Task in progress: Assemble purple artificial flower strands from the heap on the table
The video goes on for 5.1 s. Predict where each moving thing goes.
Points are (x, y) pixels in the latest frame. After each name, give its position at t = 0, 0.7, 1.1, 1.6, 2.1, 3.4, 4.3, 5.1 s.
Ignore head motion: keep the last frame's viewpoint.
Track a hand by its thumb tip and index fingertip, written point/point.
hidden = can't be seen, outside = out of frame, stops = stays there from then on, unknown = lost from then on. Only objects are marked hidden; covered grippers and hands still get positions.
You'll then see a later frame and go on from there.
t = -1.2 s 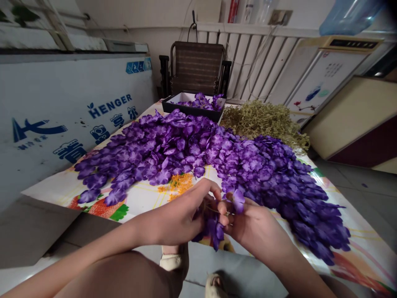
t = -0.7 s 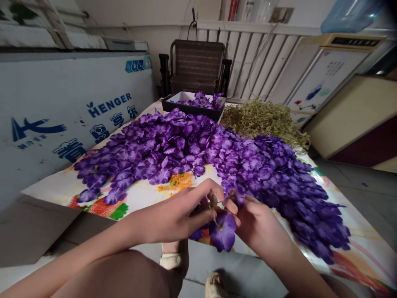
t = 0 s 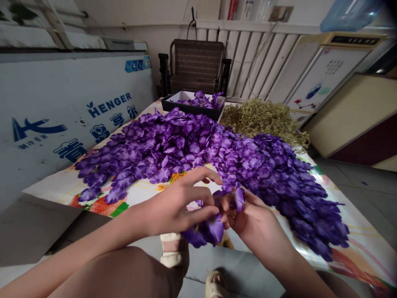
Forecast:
purple artificial flower sprig: (211, 222) (213, 218) (195, 246) (181, 261) (181, 266) (241, 226) (174, 170) (181, 161)
small purple fabric petal: hidden hidden hidden hidden hidden (264, 198) (255, 199) (253, 196)
left hand: (215, 208)/(219, 215) (216, 201)/(213, 206) (228, 217)/(218, 223) (218, 246)/(214, 252) (214, 257)/(211, 262) (258, 198)/(252, 205) (189, 154)/(190, 150) (201, 146)/(199, 148)
right hand: (232, 198)/(233, 197) (230, 195)/(233, 194) (213, 215)/(212, 212) (207, 172)/(205, 175) (201, 164)/(202, 164) (273, 203)/(270, 212) (253, 197)/(254, 195) (253, 196)/(256, 201)

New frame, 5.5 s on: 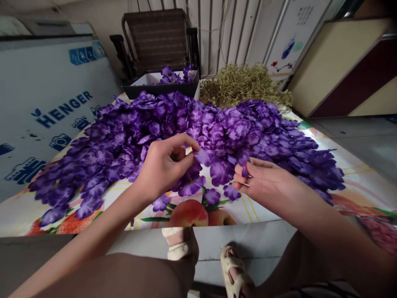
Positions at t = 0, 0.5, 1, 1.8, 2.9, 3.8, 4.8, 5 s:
purple artificial flower sprig: (186, 179) (194, 195) (204, 219) (204, 217) hidden (150, 189) (183, 218) (185, 219)
small purple fabric petal: (243, 166) (242, 163) (227, 173) hidden hidden hidden hidden hidden
large purple fabric petal: (201, 156) (209, 157) (222, 180) (226, 182) hidden hidden hidden hidden
left hand: (192, 157)/(199, 156) (209, 158)/(199, 171) (222, 176)/(217, 190) (229, 184)/(218, 194) unknown
right hand: (243, 163)/(248, 165) (241, 168)/(247, 164) (236, 180)/(227, 184) (232, 175)/(242, 171) (191, 162)/(182, 166) (194, 167)/(194, 173) (209, 190)/(215, 194) (208, 191)/(212, 195)

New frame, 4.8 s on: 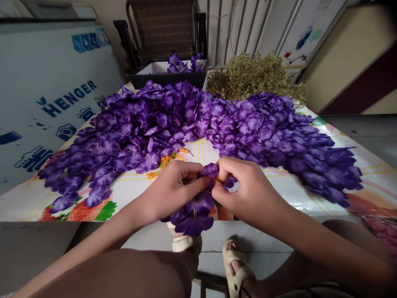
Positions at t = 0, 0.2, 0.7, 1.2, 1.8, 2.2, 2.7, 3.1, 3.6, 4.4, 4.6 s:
purple artificial flower sprig: (195, 210) (197, 211) (200, 217) (209, 220) (218, 228) (217, 231) (217, 236) (212, 249) (213, 216) (220, 219) (226, 209)
left hand: (211, 181)/(208, 194) (210, 181)/(211, 194) (211, 187)/(208, 199) (207, 197)/(206, 204) (222, 205)/(218, 213) (221, 211)/(218, 221) (221, 215)/(218, 225) (220, 218)/(215, 224) (225, 190)/(208, 198) (237, 189)/(216, 200) (231, 175)/(226, 185)
right hand: (221, 182)/(229, 187) (219, 183)/(226, 188) (215, 194)/(221, 184) (227, 212)/(231, 219) (245, 211)/(242, 228) (248, 218)/(245, 236) (247, 223)/(244, 248) (242, 218)/(242, 241) (232, 184)/(228, 190) (231, 186)/(238, 194) (235, 177)/(239, 183)

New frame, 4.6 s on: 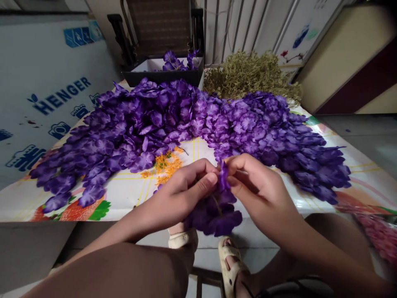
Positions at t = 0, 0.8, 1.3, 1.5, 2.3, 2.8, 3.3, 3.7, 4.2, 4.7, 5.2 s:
purple artificial flower sprig: (216, 209) (212, 201) (211, 206) (211, 210) (210, 213) (203, 209) (204, 195) (210, 207) (202, 203) (206, 201) (205, 208)
left hand: (222, 176)/(217, 186) (200, 188)/(205, 192) (197, 196)/(208, 200) (196, 197)/(209, 200) (199, 191)/(205, 203) (203, 184)/(199, 192) (201, 175)/(202, 177) (198, 191)/(204, 188) (196, 194)/(201, 190) (201, 184)/(196, 195) (205, 207)/(205, 206)
right hand: (226, 178)/(229, 184) (215, 179)/(223, 179) (214, 192)/(213, 183) (215, 192)/(219, 188) (214, 179)/(215, 186) (211, 180)/(211, 188) (219, 174)/(218, 186) (221, 173)/(221, 189) (222, 168)/(216, 188) (219, 178)/(204, 182) (206, 195)/(200, 177)

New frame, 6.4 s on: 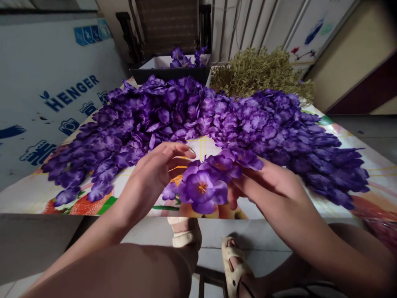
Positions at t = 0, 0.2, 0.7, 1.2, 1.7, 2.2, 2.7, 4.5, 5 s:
purple artificial flower sprig: (214, 178) (215, 170) (225, 161) hidden hidden hidden hidden hidden hidden
left hand: (176, 147)/(189, 151) (175, 150)/(186, 154) (234, 190)/(234, 206) unknown
right hand: (230, 171)/(232, 183) (234, 169)/(233, 183) (242, 162)/(239, 172) unknown

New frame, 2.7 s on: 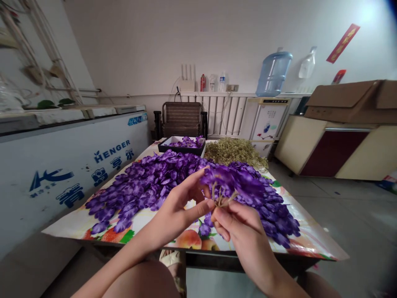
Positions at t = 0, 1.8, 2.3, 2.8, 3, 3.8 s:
purple artificial flower sprig: (226, 185) (227, 206) (234, 213) (225, 210) (226, 199) (218, 202)
left hand: (215, 202)/(214, 172) (193, 194)/(198, 195) (206, 193)/(203, 204) (209, 199)/(210, 190) (217, 218)/(214, 186) (210, 216)/(209, 190)

